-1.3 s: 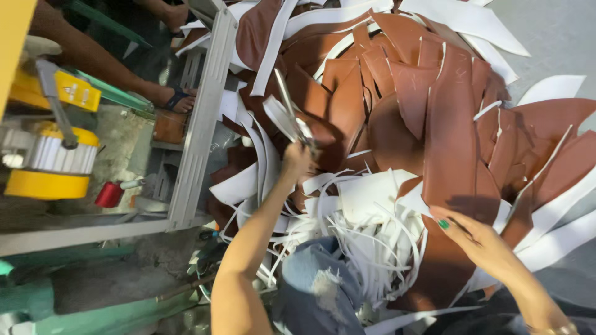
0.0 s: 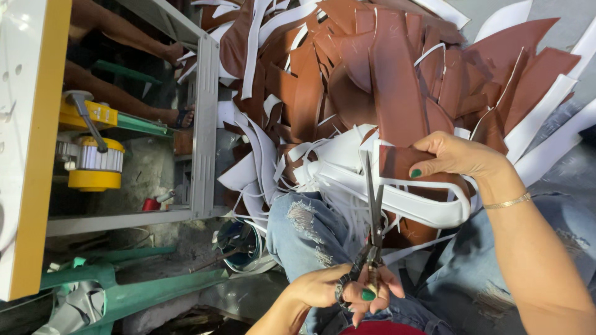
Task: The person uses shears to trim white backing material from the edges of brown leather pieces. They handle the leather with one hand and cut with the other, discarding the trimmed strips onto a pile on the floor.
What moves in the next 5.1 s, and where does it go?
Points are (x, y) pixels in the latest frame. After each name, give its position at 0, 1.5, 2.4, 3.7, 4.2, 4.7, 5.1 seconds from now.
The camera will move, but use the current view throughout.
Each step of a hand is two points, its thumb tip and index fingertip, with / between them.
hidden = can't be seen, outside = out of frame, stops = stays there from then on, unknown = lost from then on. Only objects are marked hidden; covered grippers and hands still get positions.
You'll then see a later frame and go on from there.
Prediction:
metal shears: (374, 233) (326, 206) (365, 186) (388, 243) (389, 246) (391, 241) (385, 226)
long brown leather piece with white backing: (424, 181) (414, 203) (404, 122) (402, 120) (399, 120) (397, 121) (386, 124)
left hand: (363, 293)/(395, 291) (349, 224)/(362, 226) (403, 198)/(403, 198) (387, 294)/(405, 291) (392, 298)/(411, 294) (390, 300)/(415, 292) (392, 279)/(409, 284)
right hand: (414, 174)/(433, 163) (406, 213)/(403, 208) (414, 149)/(408, 135) (411, 131)/(410, 116) (411, 136)/(408, 121) (406, 139)/(405, 125) (397, 153)/(395, 138)

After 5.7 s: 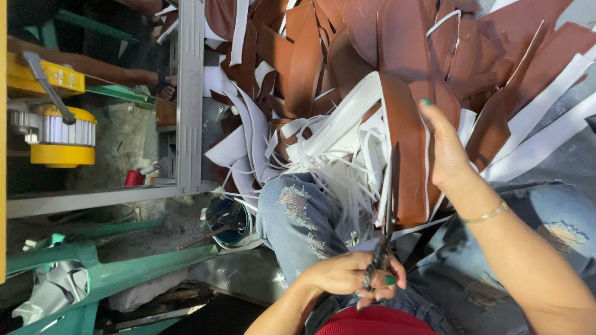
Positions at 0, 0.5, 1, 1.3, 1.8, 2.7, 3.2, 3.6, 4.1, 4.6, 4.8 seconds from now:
metal shears: (387, 225) (389, 222) (391, 220) (395, 221) (394, 214) (394, 227) (395, 231) (395, 224) (392, 213) (384, 207) (385, 209)
long brown leather piece with white backing: (400, 107) (399, 106) (403, 106) (401, 107) (397, 107) (405, 112) (407, 113) (404, 114) (397, 118) (389, 121) (389, 121)
left hand: (385, 286)/(400, 283) (388, 282)/(404, 279) (392, 278)/(406, 282) (396, 281)/(412, 285) (395, 273)/(408, 280) (396, 288)/(407, 289) (397, 286)/(408, 291) (395, 278)/(404, 286) (393, 272)/(402, 280) (382, 268)/(400, 271) (386, 268)/(398, 273)
right hand: (422, 109)/(403, 110) (407, 121)/(398, 117) (410, 119)/(401, 125) (410, 124)/(401, 129) (407, 127)/(398, 136) (416, 113)/(400, 113) (419, 112)/(404, 125) (419, 116)/(404, 136) (413, 123)/(405, 148) (402, 132)/(388, 145) (406, 130)/(392, 142)

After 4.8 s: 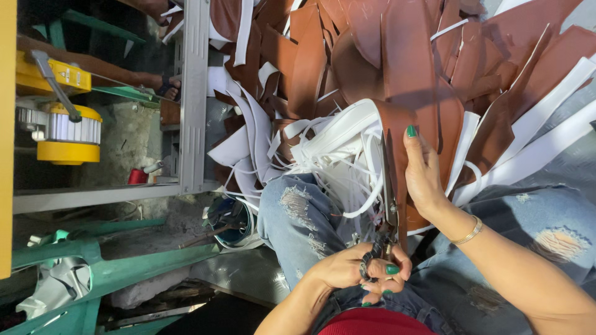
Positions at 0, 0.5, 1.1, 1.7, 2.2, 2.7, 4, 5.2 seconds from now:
metal shears: (390, 212) (393, 223) (392, 224) (395, 219) (392, 207) (393, 219) (391, 223) (387, 222)
long brown leather piece with white backing: (397, 123) (413, 118) (417, 119) (412, 118) (410, 117) (413, 124) stops
left hand: (389, 271)/(401, 276) (391, 292)/(401, 291) (384, 287)/(406, 283) (390, 280)/(401, 287) (392, 266)/(406, 271) (395, 277)/(395, 281) (389, 276)/(401, 271) (394, 274)/(392, 284)
right hand: (413, 133)/(398, 144) (425, 112)/(414, 99) (429, 115)/(418, 124) (423, 118)/(415, 127) (415, 130)/(407, 122) (432, 108)/(420, 101) (430, 110)/(418, 114) (424, 118)/(414, 118)

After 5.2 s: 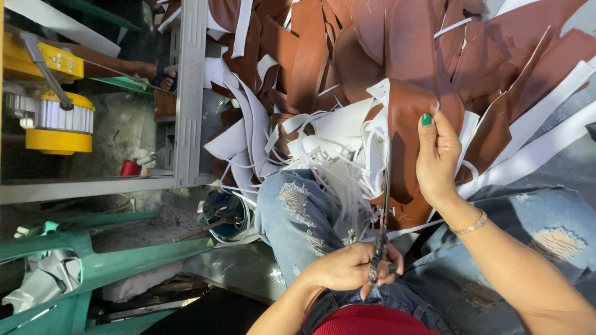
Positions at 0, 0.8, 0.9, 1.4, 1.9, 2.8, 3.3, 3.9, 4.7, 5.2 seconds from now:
metal shears: (384, 221) (385, 211) (385, 209) (371, 194) (398, 203) (402, 207) (402, 200) (405, 197) (397, 202) (395, 209)
long brown leather piece with white backing: (410, 126) (431, 123) (434, 118) (447, 118) (450, 112) (442, 117) (435, 122) (425, 130) (423, 142) (424, 122)
left hand: (388, 273)/(386, 283) (377, 265)/(381, 257) (374, 258)/(366, 249) (366, 242)/(369, 228) (388, 251)/(395, 235) (395, 261)/(408, 259) (397, 261)/(406, 258) (402, 264)/(414, 265) (393, 262)/(407, 264) (383, 269)/(401, 268)
right hand: (425, 118)/(414, 118) (441, 112)/(432, 82) (444, 113)/(439, 82) (458, 110)/(448, 88) (460, 109)/(463, 88) (456, 116)/(457, 98) (445, 122)/(442, 110) (436, 124)/(437, 100) (452, 119)/(422, 106) (434, 118)/(428, 110)

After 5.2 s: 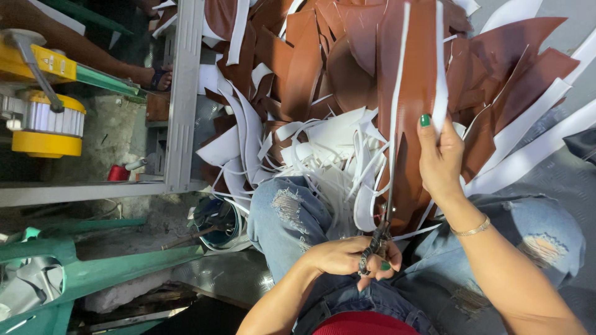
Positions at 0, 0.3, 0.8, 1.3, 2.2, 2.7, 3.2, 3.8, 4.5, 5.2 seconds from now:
metal shears: (387, 210) (389, 212) (390, 202) (379, 186) (386, 213) (387, 203) (385, 195) (383, 192) (387, 210) (391, 211)
long brown leather piece with white backing: (415, 126) (414, 126) (406, 129) (394, 127) (406, 125) (395, 133) (393, 132) (391, 131) (420, 137) (409, 146)
left hand: (376, 270)/(393, 269) (387, 269)/(396, 273) (387, 265)/(401, 268) (376, 245)/(395, 245) (380, 270)/(386, 274) (389, 267)/(399, 268) (389, 262)/(407, 261) (389, 254)/(404, 256) (378, 254)/(392, 249) (385, 274)/(398, 274)
right hand: (424, 122)/(418, 114) (427, 119)/(418, 116) (418, 134)/(411, 142) (402, 143)/(398, 148) (410, 131)/(411, 127) (406, 134)/(398, 123) (402, 140)/(394, 125) (401, 143)/(394, 123) (413, 131)/(408, 138) (422, 127)/(404, 156)

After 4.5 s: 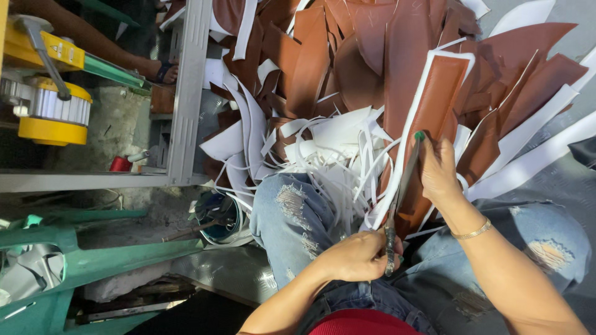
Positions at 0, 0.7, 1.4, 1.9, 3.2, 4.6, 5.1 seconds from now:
metal shears: (393, 212) (397, 213) (380, 187) (377, 186) (340, 168) (375, 72) (433, 138)
long brown leather piece with white backing: (428, 140) (418, 148) (395, 170) (393, 171) (376, 187) (445, 171) (455, 152)
left hand: (382, 255)/(396, 251) (388, 276)/(402, 277) (382, 245)/(395, 246) (382, 239)/(396, 240) (357, 217)/(372, 215) (419, 106)/(419, 105) (424, 187)/(428, 184)
right hand: (422, 134)/(416, 140) (432, 130)/(412, 158) (397, 150)/(381, 160) (391, 151)/(375, 158) (369, 178)/(362, 180) (450, 96)/(452, 89) (495, 76)/(490, 67)

